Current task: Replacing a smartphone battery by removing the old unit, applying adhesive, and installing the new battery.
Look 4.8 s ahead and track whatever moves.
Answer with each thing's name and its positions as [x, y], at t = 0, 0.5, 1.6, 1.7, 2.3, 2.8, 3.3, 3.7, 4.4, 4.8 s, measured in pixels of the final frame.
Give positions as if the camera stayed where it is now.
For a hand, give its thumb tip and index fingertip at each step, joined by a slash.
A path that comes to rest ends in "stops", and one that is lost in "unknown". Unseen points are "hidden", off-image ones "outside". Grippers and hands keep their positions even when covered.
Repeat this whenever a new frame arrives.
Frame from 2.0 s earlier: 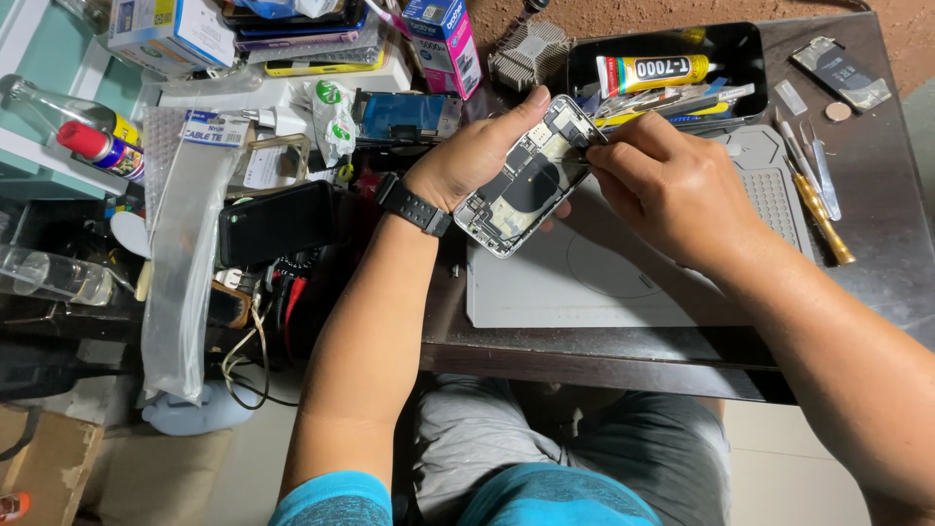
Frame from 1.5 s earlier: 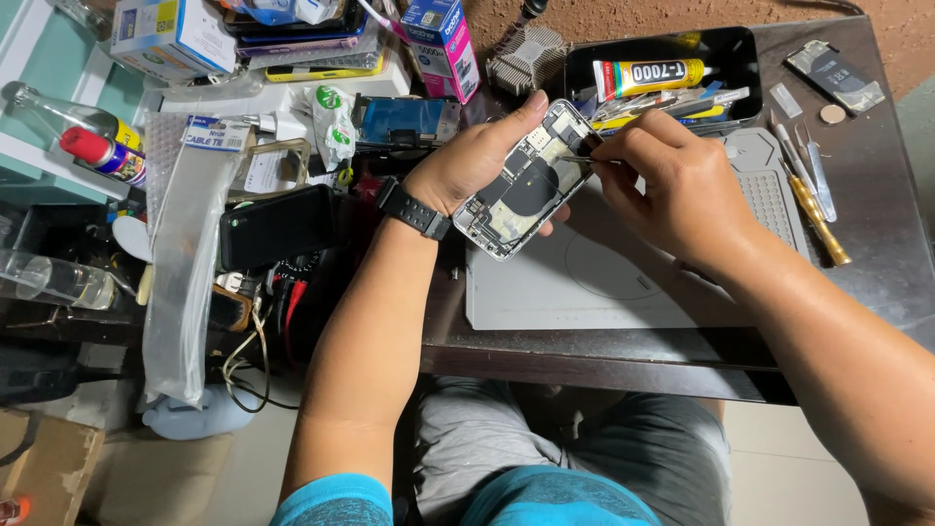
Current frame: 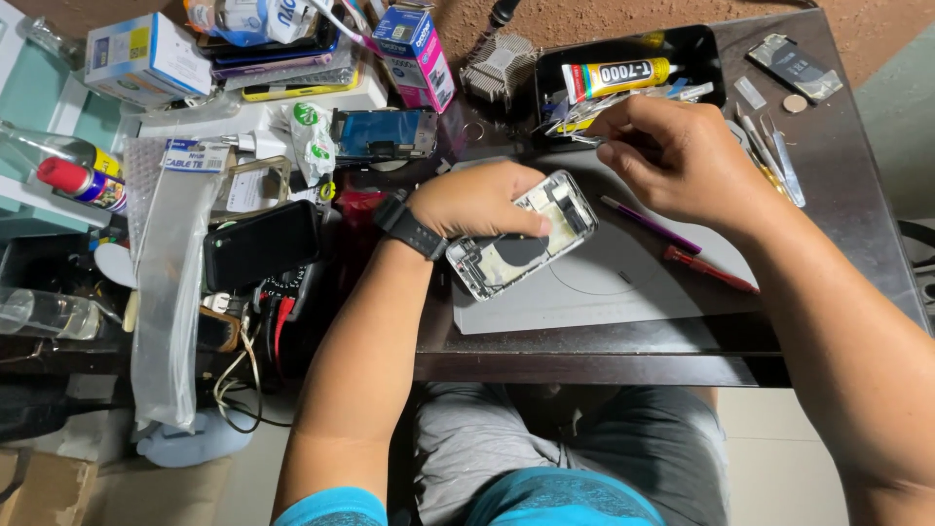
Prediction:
opened smartphone chassis: [522, 235] [531, 248] [531, 251] [531, 251] [531, 251] [531, 251] [531, 251] [531, 251] [524, 255] [525, 256]
metal tweezers: [596, 140] [590, 138] [594, 155] [599, 146] [628, 175] hidden hidden hidden [644, 191] [644, 191]
purple-handled precision tool: [650, 225] [650, 225] [650, 225] [650, 225] [650, 225] [650, 225] [616, 205] [573, 216] [524, 251] [522, 255]
left hand: [547, 229]/[548, 224] [554, 248]/[554, 211] [561, 140]/[552, 168] [543, 125]/[531, 155] [482, 130]/[459, 136] [483, 130]/[464, 147] [466, 126]/[470, 94] [509, 145]/[505, 130] [502, 309]/[499, 226] [506, 302]/[502, 227]
right hand: [606, 149]/[606, 144] [605, 147]/[596, 149] [607, 161]/[604, 149] [615, 147]/[614, 142] [640, 178]/[642, 173] [630, 194]/[640, 186] [626, 209]/[637, 204] [590, 215]/[566, 205] [552, 249]/[523, 249] [553, 254]/[529, 250]

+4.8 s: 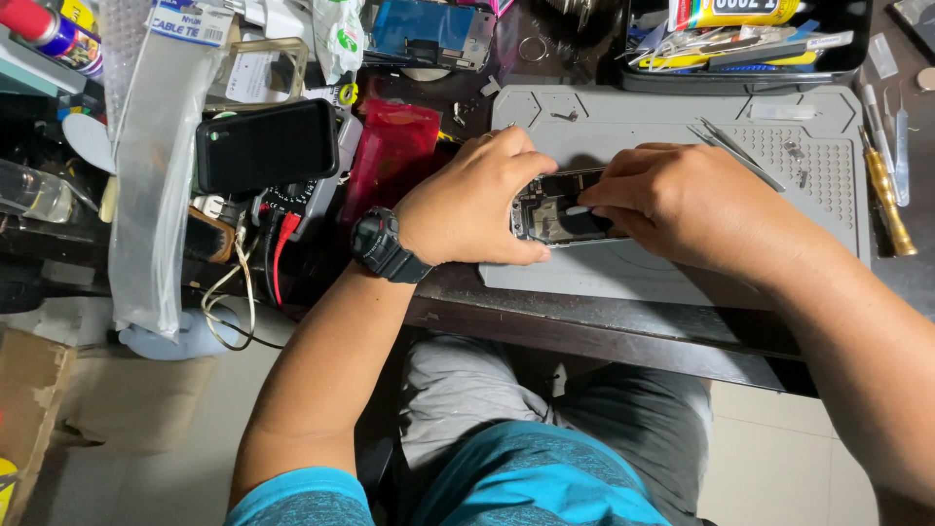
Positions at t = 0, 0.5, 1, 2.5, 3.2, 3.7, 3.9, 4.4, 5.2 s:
right hand: [610, 212]/[583, 203] [603, 218]/[589, 218] [602, 214]/[596, 219] [604, 217]/[599, 218] [589, 206]/[577, 192] [590, 206]/[583, 202] [585, 205]/[587, 206] [590, 206]/[592, 206] [592, 200]/[597, 207]

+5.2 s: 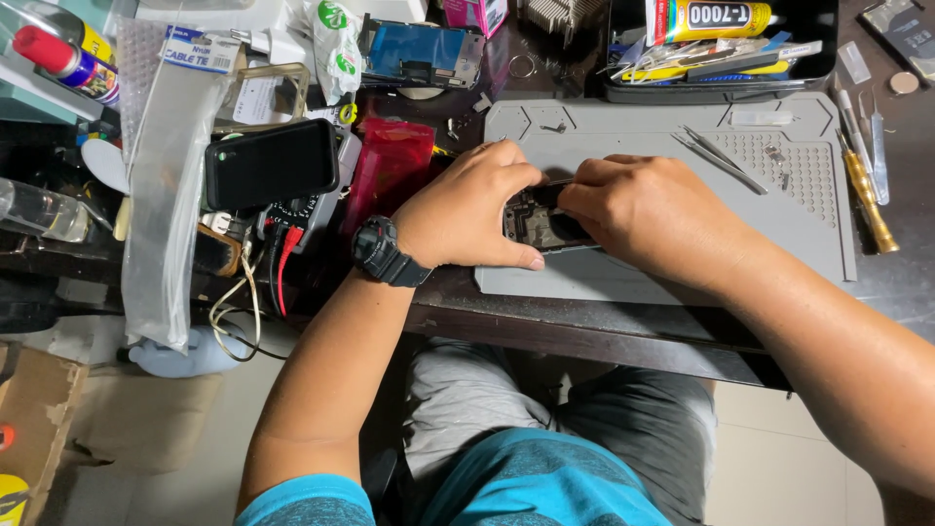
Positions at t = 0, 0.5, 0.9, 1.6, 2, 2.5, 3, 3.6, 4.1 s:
opened smartphone chassis: [564, 219] [565, 219] [564, 221] [563, 221] [562, 223] [572, 216] [584, 216] stops
purple-handled precision tool: hidden hidden hidden hidden hidden [576, 194] [634, 178] [625, 186] [625, 185]
left hand: [534, 269]/[536, 187] [535, 269]/[535, 187] [533, 269]/[535, 187] [534, 270]/[536, 189] [534, 269]/[536, 187] [536, 269]/[537, 187] [531, 211]/[525, 226] [538, 208]/[532, 223] [536, 225]/[524, 216]
right hand: [581, 207]/[586, 214] [577, 205]/[588, 217] [578, 205]/[591, 217] [572, 206]/[584, 217] [567, 206]/[579, 216] [588, 201]/[586, 193] [621, 196]/[615, 187] [622, 201]/[624, 192] [621, 200]/[617, 188]

